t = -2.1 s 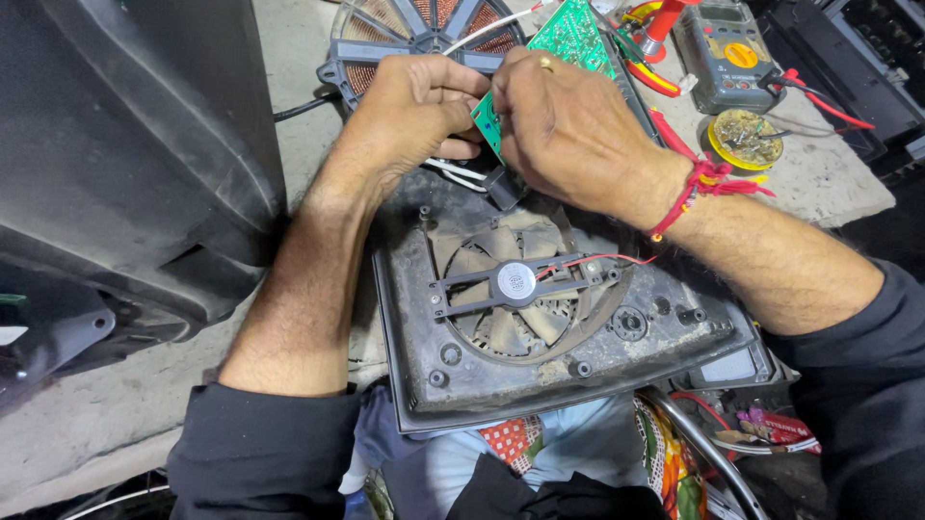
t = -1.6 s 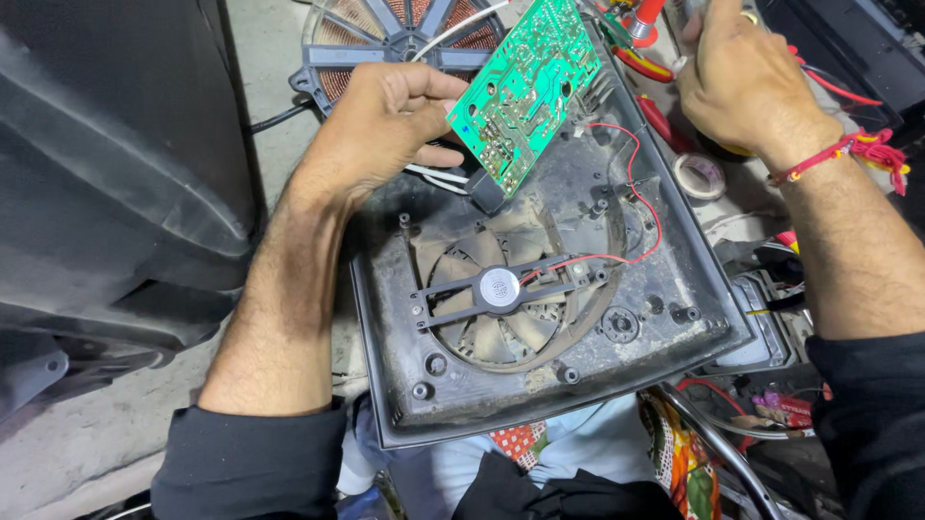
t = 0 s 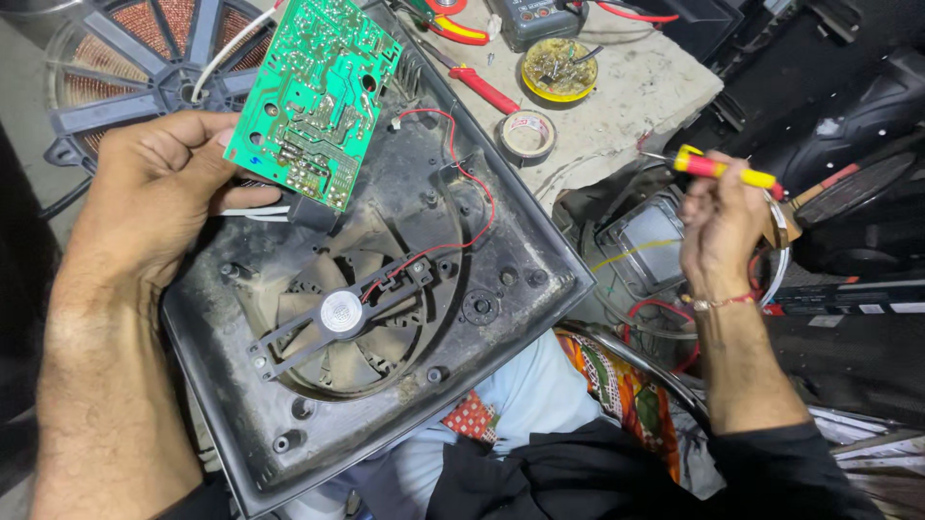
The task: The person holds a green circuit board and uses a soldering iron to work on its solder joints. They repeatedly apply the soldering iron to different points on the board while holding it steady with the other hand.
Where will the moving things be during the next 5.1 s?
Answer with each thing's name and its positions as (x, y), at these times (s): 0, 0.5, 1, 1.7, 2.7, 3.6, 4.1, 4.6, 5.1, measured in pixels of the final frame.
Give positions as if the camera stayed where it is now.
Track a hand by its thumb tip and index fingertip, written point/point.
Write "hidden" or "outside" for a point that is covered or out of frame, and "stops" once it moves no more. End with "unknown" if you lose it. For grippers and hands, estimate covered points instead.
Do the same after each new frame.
green circuit board: (317, 101) (342, 94) (324, 116) stops
yellow and red soldering iron: (697, 165) (805, 36) (676, 62) (458, 104) (457, 104) (456, 106) (464, 103) (463, 101) (462, 121)
left hand: (242, 133)/(266, 125) (274, 126)/(294, 118) (256, 153)/(282, 140) (257, 155)/(288, 139) (256, 156)/(290, 140) (257, 155)/(281, 136) (265, 162)/(262, 149) (266, 163)/(263, 150) (260, 154)/(258, 138)
right hand: (747, 165)/(718, 161) (852, 43)/(844, 52) outside/(628, 17) (477, 84)/(503, 69) (475, 87)/(502, 69) (474, 87)/(500, 72) (484, 83)/(502, 69) (484, 80)/(504, 67) (466, 116)/(507, 79)

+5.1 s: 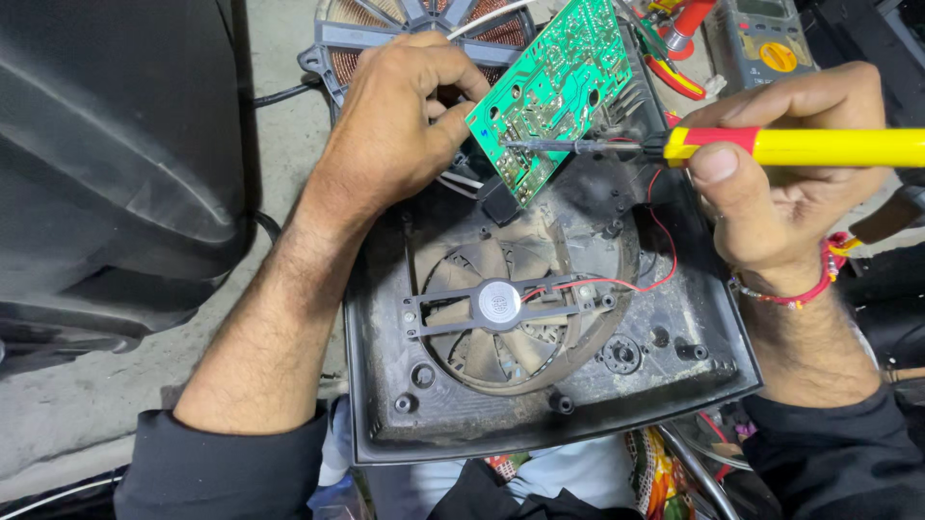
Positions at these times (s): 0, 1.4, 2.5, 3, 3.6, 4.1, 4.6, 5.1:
green circuit board: (549, 98) (559, 95) (567, 99) stops
yellow and red soldering iron: (699, 146) (711, 148) (714, 152) (721, 157) (719, 154) stops
left hand: (479, 108)/(484, 94) (491, 119)/(526, 73) (500, 100)/(516, 124) (503, 105)/(513, 114) (500, 102)/(514, 123) stops
right hand: (720, 143)/(764, 122) (755, 143)/(771, 129) (756, 146)/(776, 129) (763, 160)/(784, 142) (751, 152)/(769, 135) (741, 158)/(764, 138) (747, 160)/(770, 138) (751, 153)/(771, 134)

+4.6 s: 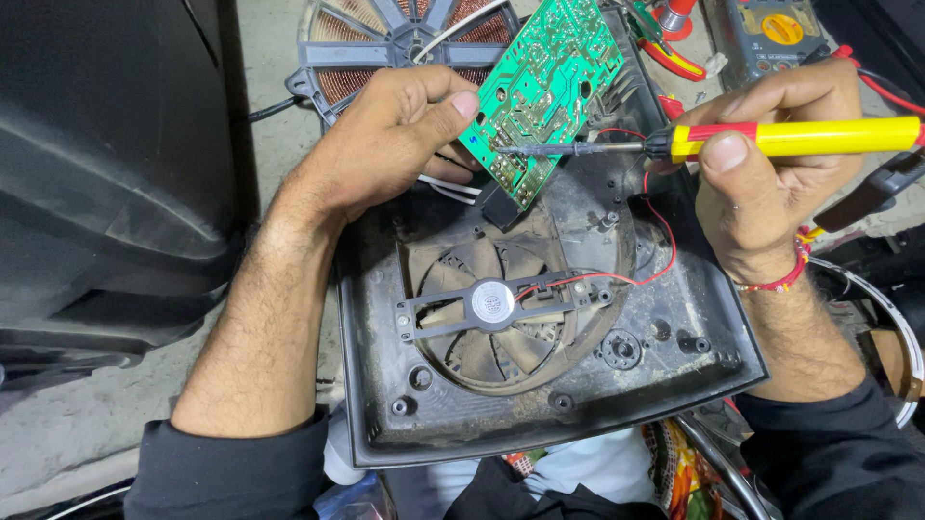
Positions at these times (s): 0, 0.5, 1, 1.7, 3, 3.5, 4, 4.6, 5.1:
green circuit board: (542, 100) (544, 100) (544, 100) (548, 101) (557, 94) (560, 83) (540, 100) (531, 96) (525, 100)
yellow and red soldering iron: (694, 143) (696, 138) (697, 127) (701, 124) outside (852, 273) (863, 171) outside outside
left hand: (475, 100)/(490, 119) (473, 100)/(489, 119) (474, 97)/(488, 120) (483, 107)/(496, 119) (488, 101)/(503, 108) (482, 95)/(493, 102) (463, 101)/(485, 127) (461, 109)/(493, 137) (466, 108)/(493, 144)
right hand: (728, 143)/(756, 118) (733, 135)/(757, 113) (742, 122)/(751, 104) (746, 107)/(757, 92) outside (853, 292)/(882, 268) outside/(887, 171) outside outside

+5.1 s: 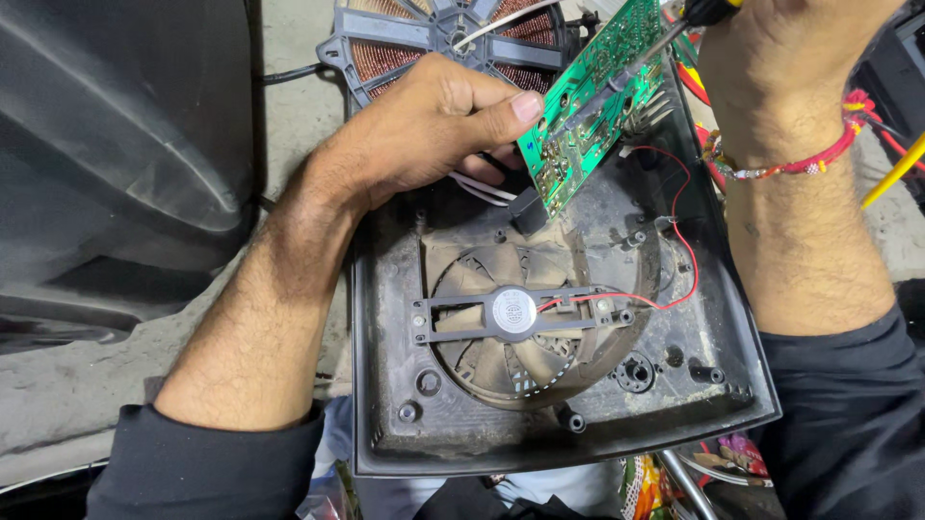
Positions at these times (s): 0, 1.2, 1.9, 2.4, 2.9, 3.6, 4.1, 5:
green circuit board: (593, 104) (595, 101) (600, 100) (600, 100) (601, 100) (617, 102) (612, 109) (608, 109)
yellow and red soldering iron: (702, 10) (634, 28) (622, 36) (628, 36) (712, 12) (787, 164) (735, 187) (734, 183)
left hand: (535, 104)/(545, 144) (528, 150)/(564, 115) (535, 152)/(569, 114) (532, 150)/(567, 114) (535, 148)/(567, 116) (537, 114)/(553, 130) (537, 126)/(554, 132) (538, 135)/(558, 127)
right hand: outside outside outside outside outside (828, 167)/(824, 160) (768, 178)/(770, 178) (779, 171)/(766, 180)

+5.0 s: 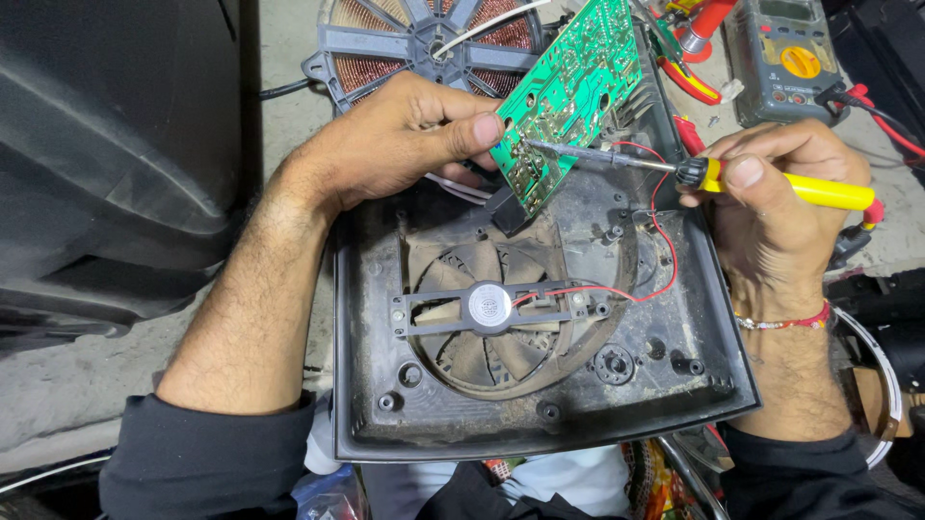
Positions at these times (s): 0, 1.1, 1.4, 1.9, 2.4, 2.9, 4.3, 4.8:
yellow and red soldering iron: (705, 173) (709, 172) (708, 170) (708, 173) (709, 174) (710, 174) (737, 179) (875, 299)
left hand: (496, 132)/(524, 123) (499, 128)/(521, 131) (497, 131)/(523, 129) (497, 131)/(523, 127) (498, 129)/(523, 127) (497, 132)/(522, 127) (488, 115)/(515, 129) (478, 110)/(499, 118)
right hand: (747, 159)/(738, 168) (753, 154)/(744, 165) (753, 154)/(742, 166) (750, 155)/(741, 165) (750, 156)/(745, 169) (754, 157)/(745, 168) (788, 171)/(777, 176) (848, 304)/(904, 313)

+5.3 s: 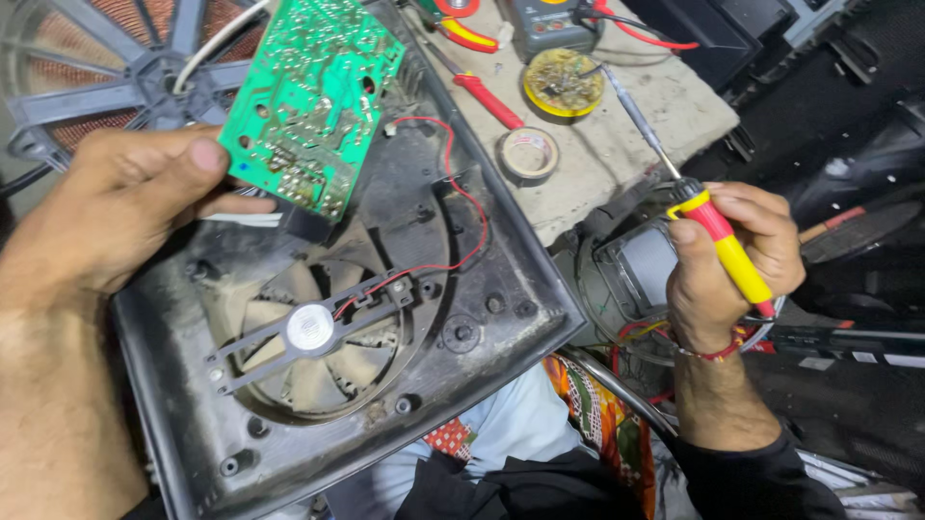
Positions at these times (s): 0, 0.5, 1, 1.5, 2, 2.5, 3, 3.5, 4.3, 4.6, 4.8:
green circuit board: (312, 104) (291, 120) (270, 126) (264, 126) (260, 119) (259, 116) (257, 119) (247, 121) stops
yellow and red soldering iron: (692, 201) (494, 201) (454, 178) (448, 182) (420, 214) (373, 254) (367, 240) (457, 170) (439, 175) stops
left hand: (217, 148)/(262, 151) (199, 156)/(261, 159) (191, 160)/(223, 92) (184, 157)/(225, 97) (170, 148)/(213, 86) (165, 143)/(211, 87) (163, 141)/(209, 91) (177, 163)/(204, 90) stops
right hand: (677, 218)/(720, 206) (492, 221)/(512, 184) (455, 195)/(472, 155) (451, 199)/(466, 162) (429, 228)/(416, 216) (425, 271)/(378, 274) (414, 260)/(377, 260) (463, 180)/(486, 142) (441, 191)/(467, 151) stops

